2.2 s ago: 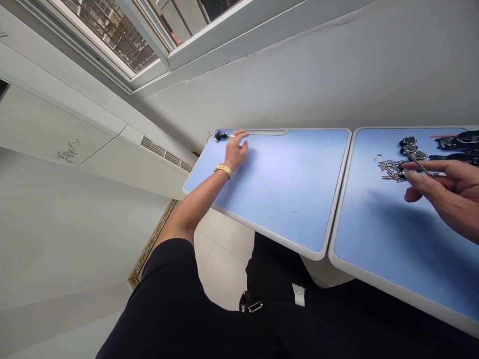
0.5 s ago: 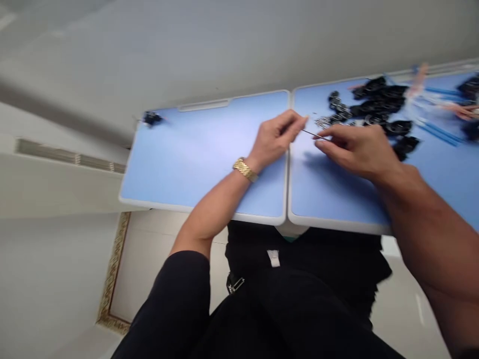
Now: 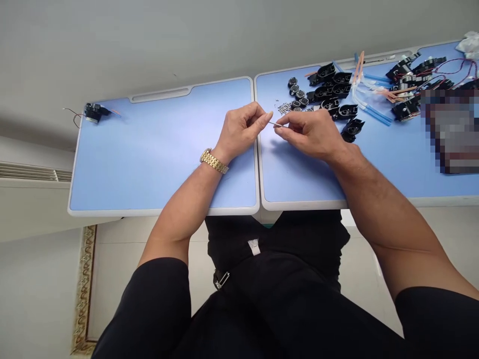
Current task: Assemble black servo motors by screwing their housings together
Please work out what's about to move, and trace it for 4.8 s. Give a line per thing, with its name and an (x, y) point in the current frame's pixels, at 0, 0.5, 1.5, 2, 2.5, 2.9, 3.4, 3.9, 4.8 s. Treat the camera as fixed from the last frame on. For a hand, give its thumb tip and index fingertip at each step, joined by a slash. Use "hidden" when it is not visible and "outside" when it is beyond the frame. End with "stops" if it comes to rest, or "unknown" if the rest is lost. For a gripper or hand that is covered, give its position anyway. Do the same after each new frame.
small screwdriver: (280, 126) (282, 119) (287, 112) (434, 52) (407, 137) outside hidden hidden hidden
black servo body with white gears: (406, 110) (406, 110) (406, 110) (406, 110) (406, 110) (406, 110) (406, 104) (404, 106) (431, 116)
left hand: (278, 113)/(258, 128) (266, 98)/(253, 121) (271, 105)/(256, 127) (275, 115)/(261, 133) (274, 117)/(261, 134) (272, 118)/(262, 133) (274, 118)/(262, 134) (274, 119)/(263, 135) (279, 120)/(270, 133)
right hand: (276, 133)/(275, 134) (278, 125)/(282, 130) (294, 109)/(292, 110) outside/(434, 55) (425, 82)/(402, 104) outside (395, 117)/(412, 107) (394, 121)/(407, 110) (412, 135)/(428, 121)

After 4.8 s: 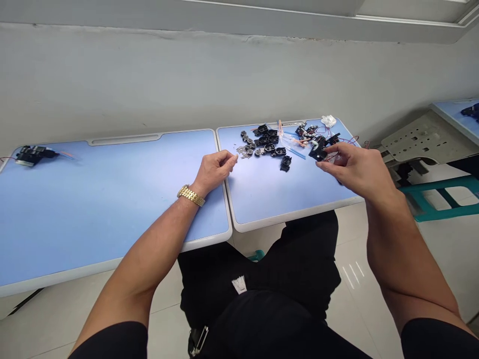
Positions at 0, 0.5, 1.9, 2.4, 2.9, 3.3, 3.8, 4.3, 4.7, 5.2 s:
black servo body with white gears: (319, 154) (228, 143) (229, 147) (235, 154) (236, 162) (241, 165) (243, 166) (243, 167) (242, 166) (236, 162)
black servo housing cover: (285, 164) (285, 164) (285, 164) (285, 164) (285, 164) (285, 164) (285, 164) (286, 166) (274, 148) (247, 156)
left hand: (239, 158)/(234, 167) (235, 151)/(235, 145) (233, 155)/(230, 147) (242, 164)/(237, 151) (244, 170)/(239, 161) (245, 174)/(243, 164) (244, 175)/(244, 165) (244, 175)/(245, 166) (243, 175)/(245, 165) (240, 169)/(241, 161)
right hand: (316, 164)/(320, 156) (234, 158)/(234, 149) (242, 152)/(236, 152) (237, 147)/(243, 160) (235, 154)/(245, 164) (260, 141)/(262, 151) (296, 165)/(284, 155) (289, 172)/(288, 165) (272, 155)/(273, 147) (250, 163)/(245, 154)

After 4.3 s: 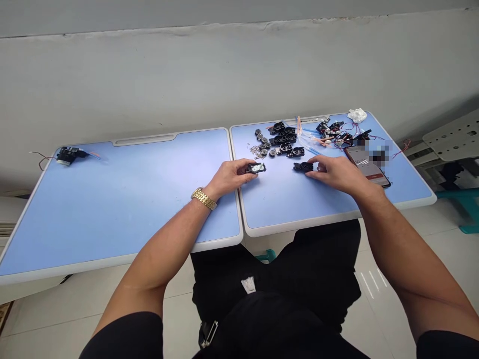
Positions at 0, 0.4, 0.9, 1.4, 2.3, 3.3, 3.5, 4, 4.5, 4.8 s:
black servo housing cover: (303, 168) (291, 149) (261, 156) (263, 157) (263, 159) (263, 162) (264, 161) (262, 163) (264, 158) (262, 159)
left hand: (257, 177)/(259, 167) (256, 176)/(258, 166) (253, 171)/(254, 162) (252, 171)/(254, 160) (252, 170)/(254, 160) (255, 172)/(256, 161) (256, 173)/(257, 159) (255, 164)/(259, 161) (258, 173)/(257, 156) (256, 172)/(255, 159)
right hand: (306, 174)/(305, 166) (289, 158)/(290, 148) (264, 165)/(259, 155) (267, 164)/(260, 156) (265, 166)/(260, 158) (261, 170)/(258, 163) (261, 170)/(259, 165) (260, 171)/(255, 164) (261, 167)/(255, 159) (261, 168)/(255, 160)

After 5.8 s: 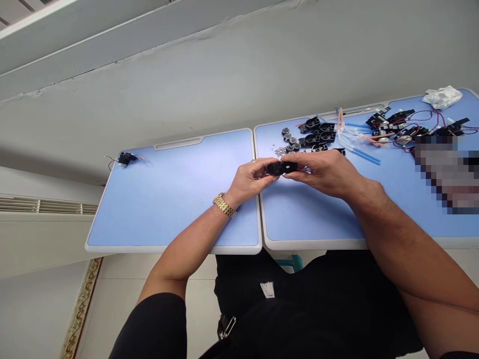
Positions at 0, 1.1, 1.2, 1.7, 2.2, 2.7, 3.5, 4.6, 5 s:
small screwdriver: hidden hidden hidden hidden hidden hidden hidden (327, 153) (317, 148)
black servo body with white gears: (276, 170) (277, 173) (277, 173) (278, 175) (278, 176) (278, 174) (278, 174) (284, 186) (284, 186)
black servo housing cover: (286, 168) (282, 170) (282, 170) (283, 172) (282, 173) (281, 171) (282, 171) (288, 184) (288, 183)
left hand: (277, 179)/(281, 163) (277, 172)/(283, 165) (276, 172)/(282, 164) (275, 173)/(282, 165) (276, 173)/(286, 171) (275, 170)/(283, 172) (276, 171)/(280, 175) (282, 179)/(282, 189) (282, 178)/(282, 188)
right hand: (288, 172)/(279, 164) (284, 176)/(274, 165) (284, 176)/(274, 166) (280, 178)/(279, 170) (286, 174)/(276, 169) (288, 174)/(277, 168) (285, 176)/(277, 172) (332, 120)/(324, 136) (313, 129)/(319, 140)

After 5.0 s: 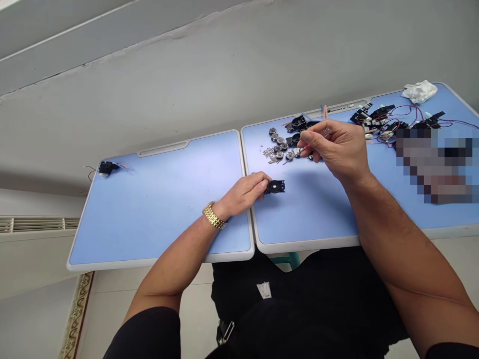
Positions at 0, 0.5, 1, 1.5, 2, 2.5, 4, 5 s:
left hand: (270, 181)/(271, 191) (270, 181)/(271, 191) (270, 182)/(271, 191) (271, 182)/(271, 191) (271, 182)/(272, 191) (273, 183)/(276, 186) stops
right hand: (297, 130)/(304, 141) (290, 139)/(297, 144) (289, 141)/(294, 145) (290, 142)/(295, 145) (292, 134)/(301, 142) (300, 130)/(304, 138) (295, 136)/(302, 144) (296, 136)/(305, 146)

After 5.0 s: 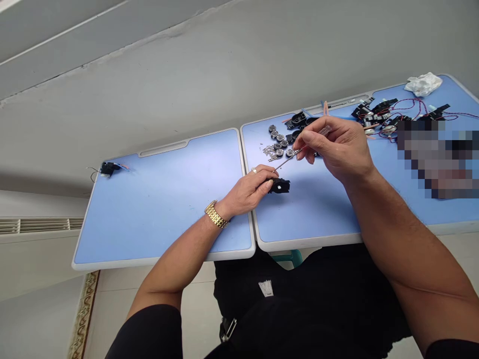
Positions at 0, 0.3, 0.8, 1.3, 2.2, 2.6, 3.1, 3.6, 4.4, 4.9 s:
small screwdriver: (299, 152) (298, 152) (299, 152) (298, 152) (298, 153) (299, 153) (306, 146) (319, 148) (307, 158) (306, 159)
black servo body with white gears: (278, 187) (278, 188) (278, 188) (278, 188) (278, 188) (278, 187) (275, 182) (268, 173) (271, 175) (272, 176)
black servo housing cover: (281, 185) (281, 186) (281, 186) (281, 186) (281, 186) (281, 185) (278, 180) (270, 170) (273, 173) (274, 174)
left hand: (275, 184)/(280, 184) (274, 185)/(281, 184) (274, 185)/(281, 184) (274, 184)/(280, 184) (274, 184)/(280, 184) (274, 184)/(280, 184) (270, 178)/(274, 181) (263, 168)/(264, 177) (266, 169)/(266, 180) (266, 171)/(267, 181)
right hand: (296, 132)/(305, 143) (298, 133)/(305, 143) (297, 135)/(304, 143) (297, 136)/(304, 143) (296, 141)/(299, 150) (294, 143)/(299, 150) (306, 130)/(310, 141) (320, 136)/(319, 145) (297, 153)/(302, 163) (299, 155)/(300, 165)

